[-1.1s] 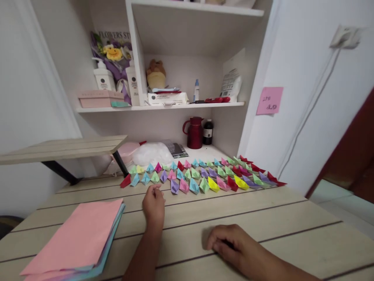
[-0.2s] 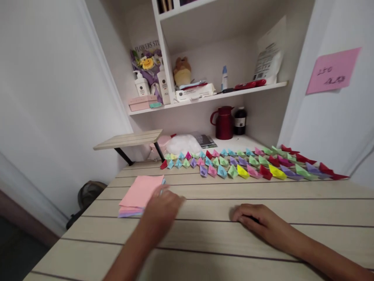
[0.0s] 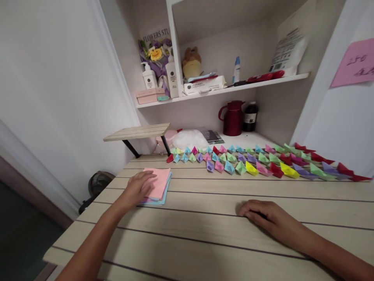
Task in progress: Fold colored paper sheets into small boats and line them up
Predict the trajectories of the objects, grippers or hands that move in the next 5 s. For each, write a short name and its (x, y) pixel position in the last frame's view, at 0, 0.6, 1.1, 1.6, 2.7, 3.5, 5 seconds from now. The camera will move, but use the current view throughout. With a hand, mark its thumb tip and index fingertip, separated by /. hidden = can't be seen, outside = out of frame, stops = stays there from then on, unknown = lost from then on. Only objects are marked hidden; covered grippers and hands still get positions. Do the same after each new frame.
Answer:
pink paper sheet: (154, 183) (154, 183) (154, 183) (154, 183) (154, 183) (155, 180) (154, 167)
left hand: (153, 185)/(158, 179) (156, 198)/(159, 184) (156, 195)/(158, 184) (157, 195)/(160, 184) (160, 201)/(162, 186) (159, 188)/(158, 183) (155, 173)/(150, 173)
right hand: (245, 214)/(241, 219) (245, 216)/(239, 219) (244, 216)/(239, 219) (244, 217)/(239, 221) (245, 217)/(239, 221) (245, 217)/(240, 222) (247, 213)/(235, 206)

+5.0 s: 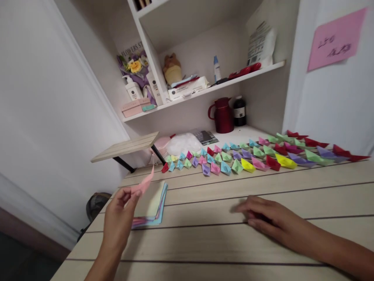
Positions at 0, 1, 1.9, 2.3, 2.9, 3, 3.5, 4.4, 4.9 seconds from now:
pink paper sheet: (142, 186) (250, 211) (244, 202) (237, 198) (246, 204) (245, 204) (243, 207) stops
left hand: (144, 192)/(141, 192) (224, 192)/(214, 182) (232, 201)/(221, 190) (229, 202)/(226, 194) (230, 197)/(223, 202) (229, 196)/(223, 201) (207, 192)/(206, 189) (231, 223)/(254, 226) (234, 229)/(255, 223)
right hand: (249, 222)/(236, 214) (261, 193)/(253, 171) (257, 203)/(251, 189) (263, 195)/(257, 192) (264, 195)/(272, 195) (264, 199)/(266, 193) (261, 211)/(263, 215) (256, 209)/(260, 207) (255, 202)/(255, 194)

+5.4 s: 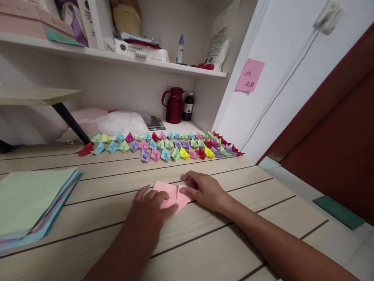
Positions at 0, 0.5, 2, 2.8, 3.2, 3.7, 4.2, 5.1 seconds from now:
pink paper sheet: (174, 195) (175, 195) (191, 204) (180, 199) (181, 199) (173, 199) (173, 196) (170, 193)
left hand: (163, 215)/(177, 210) (161, 211)/(175, 207) (167, 199)/(170, 202) (152, 210)/(167, 200) (156, 209)/(169, 202) (152, 224)/(172, 207) (154, 218)/(172, 206) (163, 224)/(176, 207)
right hand: (183, 192)/(185, 184) (184, 194)/(192, 192) (181, 190)/(188, 195) (192, 198)/(180, 187) (190, 196)/(178, 185) (185, 204)/(185, 200) (181, 197)/(191, 193) (170, 196)/(173, 187)

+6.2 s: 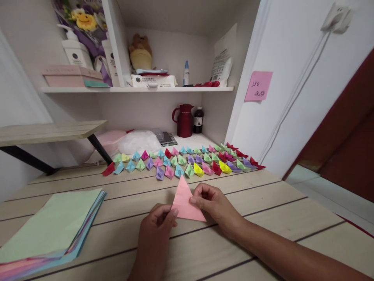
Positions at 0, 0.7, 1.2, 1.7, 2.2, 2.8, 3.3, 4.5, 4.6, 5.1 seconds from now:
pink paper sheet: (185, 203) (191, 216) (194, 221) (192, 217) (198, 222) (189, 233) (194, 231) (206, 229) (206, 233) (184, 210)
left hand: (179, 209)/(177, 214) (184, 207)/(185, 217) (185, 209)/(191, 219) (182, 208)/(184, 220) (188, 212)/(189, 210) (173, 221)/(182, 211) (179, 227)/(181, 226) (191, 222)/(192, 222) (196, 225)/(195, 230) (178, 209)/(181, 219)
right hand: (191, 197)/(199, 200) (204, 191)/(192, 187) (201, 210)/(191, 186) (198, 214)/(191, 190) (195, 216)/(199, 203) (199, 221)/(195, 218) (196, 212)/(198, 213) (195, 222)/(198, 215) (193, 221)/(195, 216) (196, 209)/(192, 178)

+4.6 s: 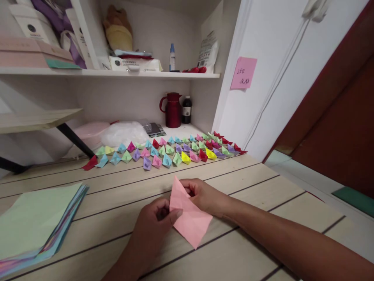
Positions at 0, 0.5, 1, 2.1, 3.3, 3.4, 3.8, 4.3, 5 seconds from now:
pink paper sheet: (189, 215) (168, 195) (161, 199) (165, 188) (177, 202) (179, 203) (183, 208) (181, 215) (179, 215)
left hand: (180, 208)/(179, 213) (161, 195)/(165, 205) (154, 193)/(159, 198) (168, 199)/(166, 207) (171, 193)/(172, 204) (171, 194)/(172, 206) (175, 202)/(174, 198) (164, 208)/(165, 208) (163, 209)/(170, 204)
right hand: (176, 205)/(179, 200) (180, 194)/(175, 165) (176, 211)/(165, 187) (174, 194)/(181, 192) (185, 189)/(176, 171) (185, 192)/(176, 170) (180, 206)/(175, 188) (185, 205)/(183, 201) (171, 203)/(179, 202)

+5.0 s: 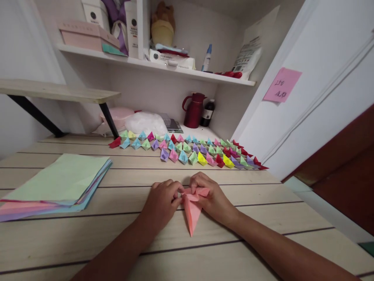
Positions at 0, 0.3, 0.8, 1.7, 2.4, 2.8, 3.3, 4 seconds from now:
left hand: (177, 198)/(184, 196) (174, 201)/(180, 196) (176, 200)/(182, 192) (175, 196)/(180, 194) (179, 204)/(186, 197) (177, 206)/(186, 205) (180, 206)/(186, 202) (174, 207)/(179, 198)
right hand: (187, 194)/(196, 196) (185, 203)/(192, 197) (192, 200)/(188, 181) (194, 198)/(196, 198) (196, 199)/(186, 182) (202, 199)/(189, 193) (191, 197)/(194, 199) (191, 209)/(183, 188)

